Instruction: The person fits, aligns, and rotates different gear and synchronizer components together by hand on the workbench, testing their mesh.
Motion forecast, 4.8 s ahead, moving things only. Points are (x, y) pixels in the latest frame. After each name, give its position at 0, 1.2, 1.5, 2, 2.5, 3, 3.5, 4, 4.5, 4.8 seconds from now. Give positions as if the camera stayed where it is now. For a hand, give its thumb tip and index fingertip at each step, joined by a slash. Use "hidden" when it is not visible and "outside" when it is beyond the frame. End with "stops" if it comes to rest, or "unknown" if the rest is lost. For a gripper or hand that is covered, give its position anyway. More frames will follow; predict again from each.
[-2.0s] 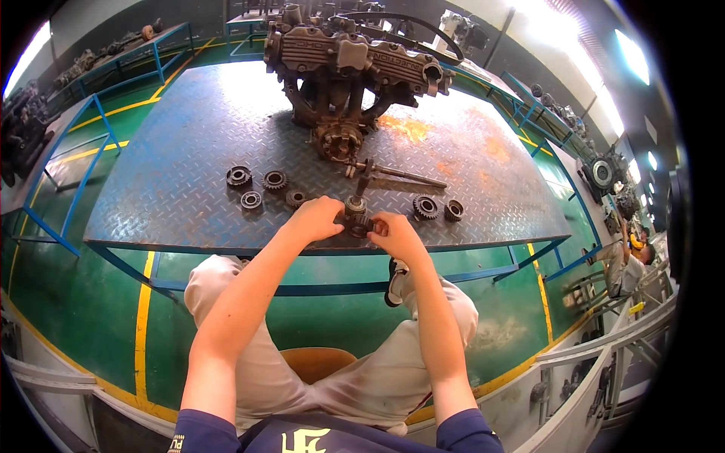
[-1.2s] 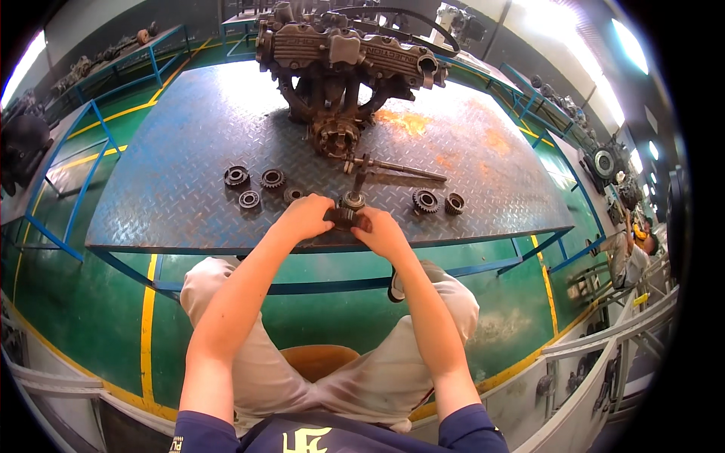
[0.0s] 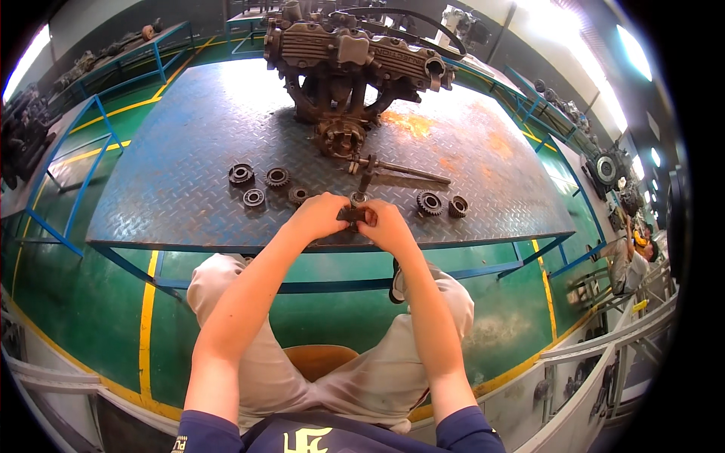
left hand: (344, 224)/(346, 209) (337, 226)/(337, 214) (337, 227)/(338, 215) (345, 232)/(344, 216) (341, 225)/(340, 212) (331, 229)/(327, 216) (334, 226)/(336, 209) (345, 223)/(346, 209) (330, 222)/(330, 210) (342, 222)/(343, 208)

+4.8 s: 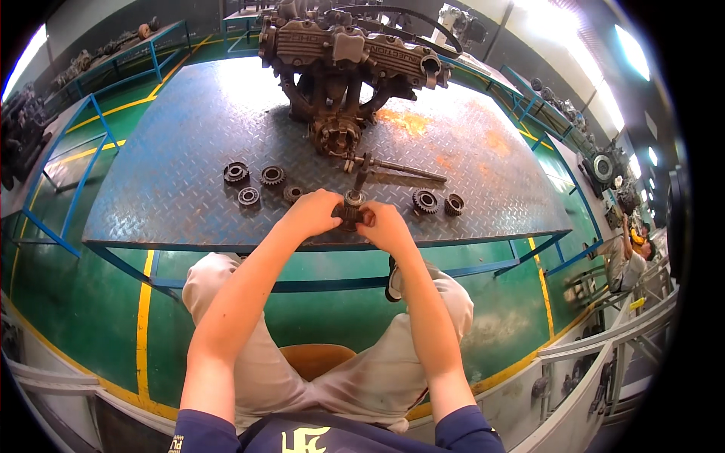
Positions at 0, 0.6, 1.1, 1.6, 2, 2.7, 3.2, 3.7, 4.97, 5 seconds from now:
dark helical gear: (348, 214) (345, 213) (351, 215) (351, 215) (346, 217) (339, 216) (340, 213) (362, 219) (346, 214) (348, 214)
left hand: (337, 221)/(339, 207) (334, 222)/(335, 209) (337, 224)/(338, 208) (341, 223)/(342, 210) (334, 224)/(336, 208) (328, 226)/(326, 214) (333, 226)/(330, 213) (357, 229)/(353, 219) (335, 223)/(337, 207) (337, 223)/(339, 207)

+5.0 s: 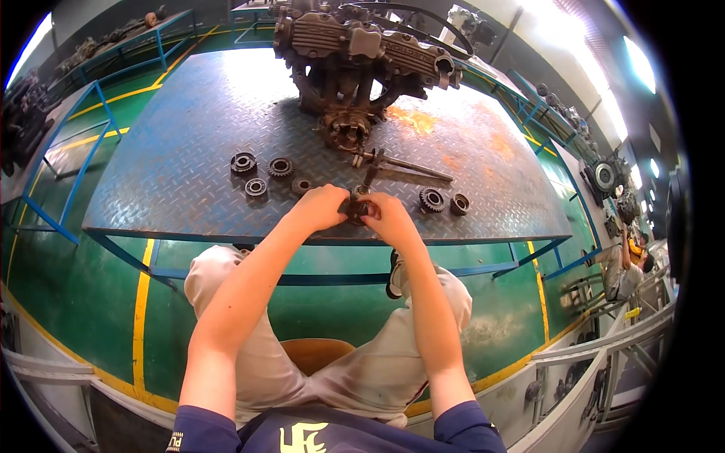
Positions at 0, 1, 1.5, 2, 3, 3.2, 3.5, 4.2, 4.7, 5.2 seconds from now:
dark helical gear: (355, 208) (371, 215) (351, 209) (344, 213) (368, 217) (354, 214) (350, 210) (355, 213) (356, 213) (366, 215)
thin synchronizer ring: hidden hidden hidden hidden (384, 218) (367, 215) (378, 211) (373, 192) (386, 202) (375, 213)
left hand: (343, 217)/(346, 202) (360, 224)/(358, 214) (346, 221)/(343, 208) (333, 222)/(333, 208) (355, 223)/(353, 208) (347, 223)/(347, 207) (343, 221)/(344, 206) (348, 221)/(353, 208) (353, 219)/(354, 208) (354, 224)/(360, 212)
right hand: (365, 219)/(361, 203) (379, 227)/(382, 211) (358, 222)/(358, 204) (359, 223)/(358, 205) (378, 232)/(382, 215) (367, 229)/(369, 211) (375, 228)/(373, 210) (376, 193)/(374, 187) (391, 199)/(394, 198) (378, 206)/(377, 208)

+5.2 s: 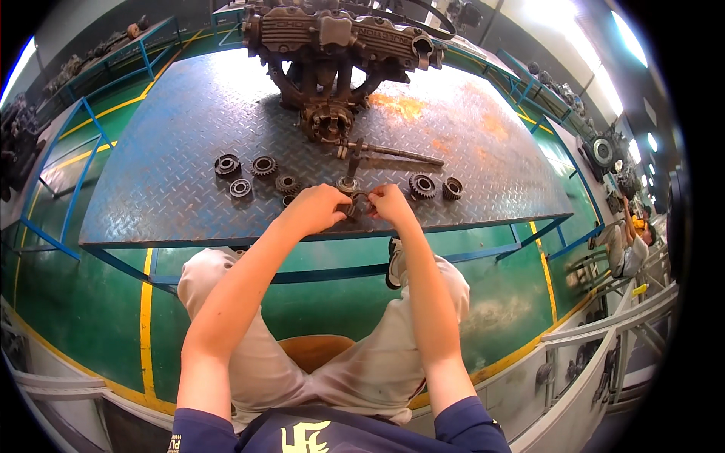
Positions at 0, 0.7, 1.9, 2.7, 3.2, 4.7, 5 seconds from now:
dark helical gear: (355, 207) (350, 210) (328, 205) (351, 205) (361, 204) (349, 207) (361, 202)
thin synchronizer ring: (366, 204) (361, 213) (338, 203) (365, 210) (372, 207) (372, 210) (376, 204)
left hand: (342, 217)/(348, 205) (341, 215)/(346, 201) (319, 219)/(316, 205) (348, 214)/(348, 200) (355, 214)/(352, 202) (335, 219)/(336, 195) (344, 219)/(344, 196)
right hand: (369, 196)/(367, 199) (363, 204)/(361, 214) (333, 214)/(330, 194) (362, 226)/(365, 207) (368, 223)/(371, 200) (370, 226)/(370, 203) (374, 221)/(377, 198)

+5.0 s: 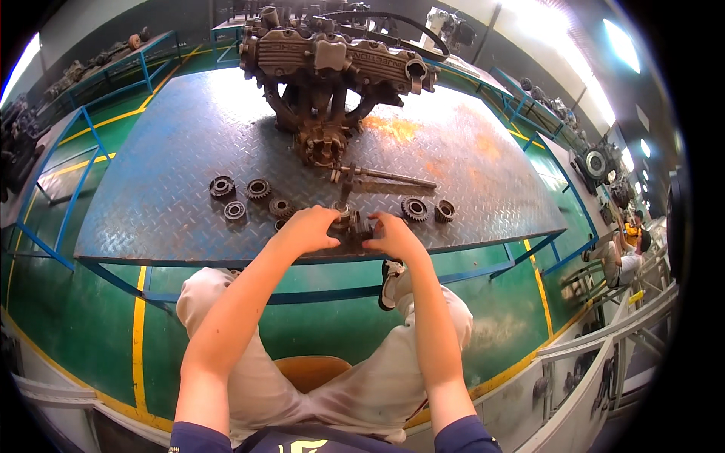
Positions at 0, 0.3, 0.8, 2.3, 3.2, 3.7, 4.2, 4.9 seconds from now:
dark helical gear: (355, 226) (366, 227) (363, 224) (369, 228) (372, 234) (369, 228) (345, 227) (285, 223)
thin synchronizer ring: (369, 228) (374, 225) (373, 221) (379, 208) (381, 231) (382, 228) (353, 228) (319, 221)
left hand: (337, 243)/(337, 220) (334, 245)/(334, 223) (321, 245)/(321, 226) (364, 234)/(356, 222) (368, 243)/(368, 228) (365, 235)/(363, 221) (337, 239)/(333, 224) (288, 234)/(285, 217)
right hand: (367, 245)/(370, 222) (363, 241)/(366, 218) (366, 238)/(368, 218) (378, 204)/(384, 202) (378, 223)/(384, 228) (379, 232)/(380, 223) (351, 241)/(358, 229) (318, 227)/(329, 216)

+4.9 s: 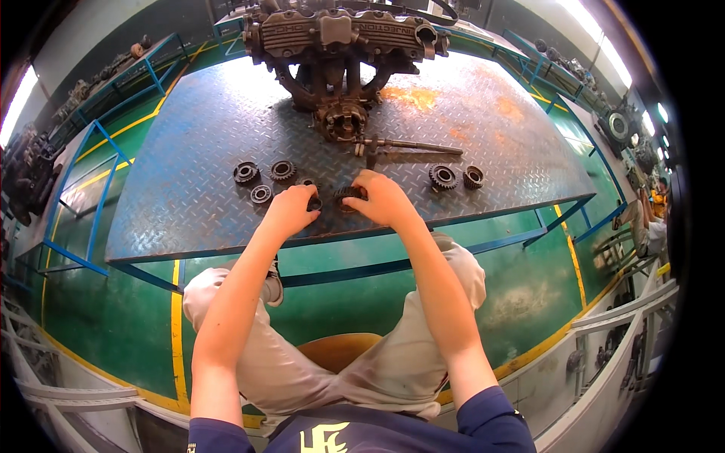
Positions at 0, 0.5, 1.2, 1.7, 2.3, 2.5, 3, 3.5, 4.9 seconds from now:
dark helical gear: (314, 202) (356, 191) (374, 185) (373, 189) (340, 181) (330, 179) (356, 191) (343, 195) (341, 194)
thin synchronizer ring: (348, 196) (372, 183) (388, 181) (381, 184) (403, 178) (375, 184) (359, 190) (351, 194) hidden
steel gear shaft with bearing: (370, 162) (370, 162) (370, 162) (370, 162) (370, 162) (370, 162) (370, 162) (370, 162) (422, 158)
left hand: (318, 212)/(313, 195) (362, 199)/(353, 182) (385, 195)/(374, 175) (386, 199)/(374, 181) (346, 196)/(342, 179) (346, 179)/(337, 167) (351, 187)/(349, 185) (340, 202)/(334, 190) (338, 202)/(329, 194)
right hand: (347, 202)/(357, 190) (372, 184)/(385, 187) (389, 175)/(393, 183) (387, 178)/(384, 186) (411, 169)/(411, 183) (386, 175)/(389, 186) (369, 183)/(361, 193) (377, 198)/(386, 174) (405, 170)/(423, 174)

